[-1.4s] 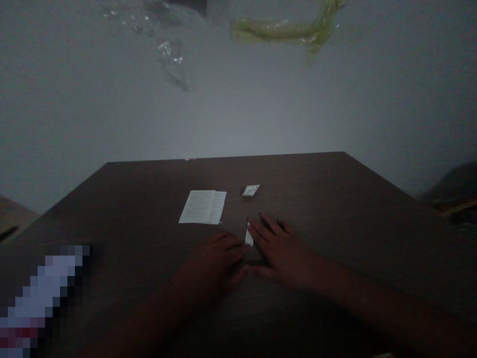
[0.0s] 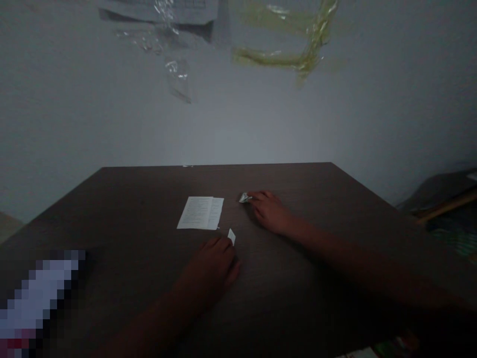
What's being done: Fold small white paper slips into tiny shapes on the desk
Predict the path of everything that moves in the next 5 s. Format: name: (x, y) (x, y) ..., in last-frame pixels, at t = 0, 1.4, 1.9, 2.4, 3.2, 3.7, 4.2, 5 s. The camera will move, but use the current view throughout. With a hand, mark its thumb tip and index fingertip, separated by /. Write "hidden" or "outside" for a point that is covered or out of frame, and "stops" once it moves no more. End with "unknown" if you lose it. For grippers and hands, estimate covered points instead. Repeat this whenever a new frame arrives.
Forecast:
folded white paper piece: (244, 198) (248, 243) (249, 247) (250, 242) (249, 254) stops
folded white paper piece: (232, 237) (234, 228) (233, 228) (231, 227) (236, 230) (243, 242) stops
left hand: (235, 261)/(235, 262) (238, 246)/(247, 245) (240, 250)/(247, 247) (235, 243)/(242, 240) (235, 238)/(232, 234) (242, 249)/(236, 249) (241, 248)/(236, 248) unknown
right hand: (254, 209)/(244, 204) (252, 241)/(253, 244) (252, 245)/(251, 251) (253, 250)/(246, 243) (253, 270)/(249, 242) (251, 264)/(254, 247) (250, 261)/(255, 249) (250, 259)/(255, 248)

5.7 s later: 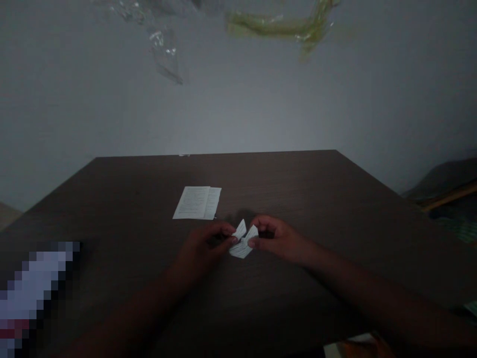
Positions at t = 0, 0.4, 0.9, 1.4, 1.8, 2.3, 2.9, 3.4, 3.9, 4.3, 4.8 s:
left hand: (237, 239)/(235, 238) (236, 239)/(234, 239) (234, 236)/(233, 239) (237, 239)/(235, 242) (236, 241)/(240, 243) (235, 249)/(243, 243) (234, 252)/(242, 244) (233, 252)/(236, 250) (232, 253)/(239, 253) (229, 253)/(239, 258) (233, 251)/(239, 260)
right hand: (245, 246)/(250, 237) (245, 248)/(249, 240) (245, 250)/(248, 240) (244, 251)/(248, 242) (246, 250)/(249, 238) (250, 245)/(243, 239) (246, 249)/(246, 247) (247, 250)/(246, 251) (247, 251)/(245, 252) (250, 254)/(245, 254) (246, 253)/(240, 255)

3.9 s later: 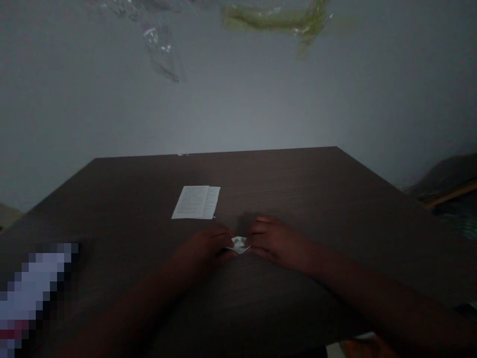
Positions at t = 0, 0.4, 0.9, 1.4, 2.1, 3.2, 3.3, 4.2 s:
folded white paper piece: (239, 246) (242, 247) (242, 244) (245, 248) (249, 254) (248, 254) (248, 253) (246, 222)
left hand: (232, 251)/(238, 252) (229, 252)/(238, 257) (232, 250)/(239, 259) (235, 251)/(244, 257) (239, 261)/(249, 256) (239, 257)/(248, 256) (239, 255)/(249, 255) (224, 230)/(231, 216)
right hand: (247, 250)/(245, 251) (250, 252)/(245, 253) (246, 252)/(240, 254) (247, 247)/(245, 247) (258, 248)/(259, 257) (257, 248)/(255, 256) (255, 249)/(256, 255) (254, 229)/(250, 230)

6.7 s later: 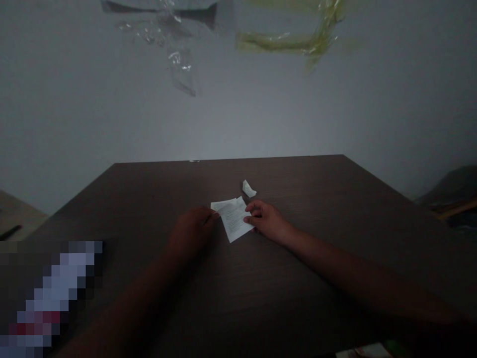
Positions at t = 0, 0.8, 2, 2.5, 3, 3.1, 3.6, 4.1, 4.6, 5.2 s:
white paper slip: (233, 220) (230, 216) (228, 211) (234, 205) (247, 188) (246, 188) (247, 227) (256, 243) (256, 233) (260, 237)
thin stack of white paper slips: hidden hidden (223, 245) (233, 241) (222, 226) (216, 221) (192, 212) stops
white paper slip: (230, 203) (230, 203) (230, 203) (230, 203) (230, 203) (231, 209) (213, 201) stops
left hand: (216, 214)/(218, 221) (227, 227)/(224, 230) (224, 216)/(214, 207) (228, 229)/(232, 228) (225, 232)/(230, 220) (228, 234)/(227, 218) (214, 219)/(221, 213) (234, 246)/(245, 243) (242, 256)/(252, 244) (246, 262)/(257, 248)
right hand: (242, 219)/(245, 213) (238, 223)/(237, 227) (241, 215)/(238, 215) (242, 212)/(246, 219) (261, 196)/(258, 204) (259, 198)/(258, 204) (270, 239)/(264, 238) (271, 238)/(262, 227) (274, 238)/(266, 236) (280, 239)/(265, 236)

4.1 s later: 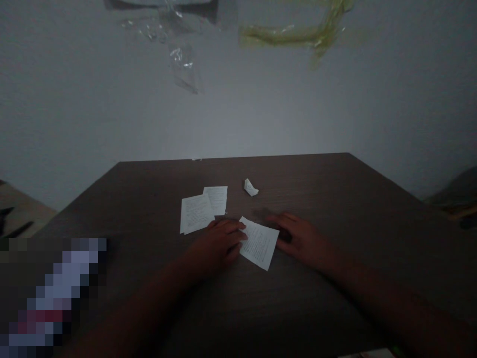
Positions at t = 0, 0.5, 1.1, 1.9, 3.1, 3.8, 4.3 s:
left hand: (236, 245)/(247, 242) (244, 255)/(254, 243) (248, 261)/(259, 247) (244, 254)/(252, 249) (243, 253)/(253, 243) (242, 254)/(252, 241) (240, 250)/(250, 237)
right hand: (274, 238)/(264, 226) (277, 238)/(269, 236) (283, 239)/(268, 236) (272, 248)/(261, 244) (265, 265)/(252, 251) (266, 267)/(252, 251) (265, 268)/(252, 255)

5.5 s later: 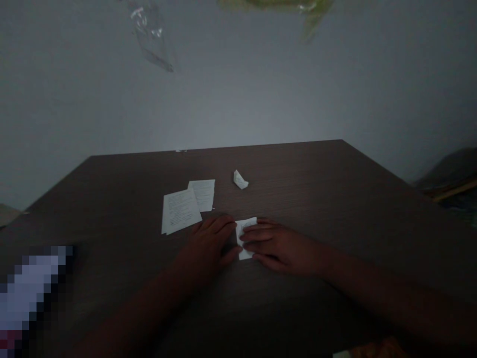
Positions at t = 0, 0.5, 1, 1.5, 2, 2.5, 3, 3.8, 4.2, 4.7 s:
left hand: (234, 246)/(238, 230) (227, 251)/(236, 247) (224, 254)/(232, 260) (224, 252)/(231, 261) (228, 253)/(233, 259) (233, 250)/(241, 239) (232, 250)/(240, 239) (233, 250)/(241, 238) stops
right hand: (254, 258)/(240, 256) (255, 258)/(243, 258) (254, 258)/(243, 256) (253, 258)/(241, 256) (254, 259)/(240, 256) (252, 260)/(238, 257) (253, 244)/(251, 246) (258, 246)/(251, 235) (256, 251)/(246, 249) (254, 245)/(256, 247)

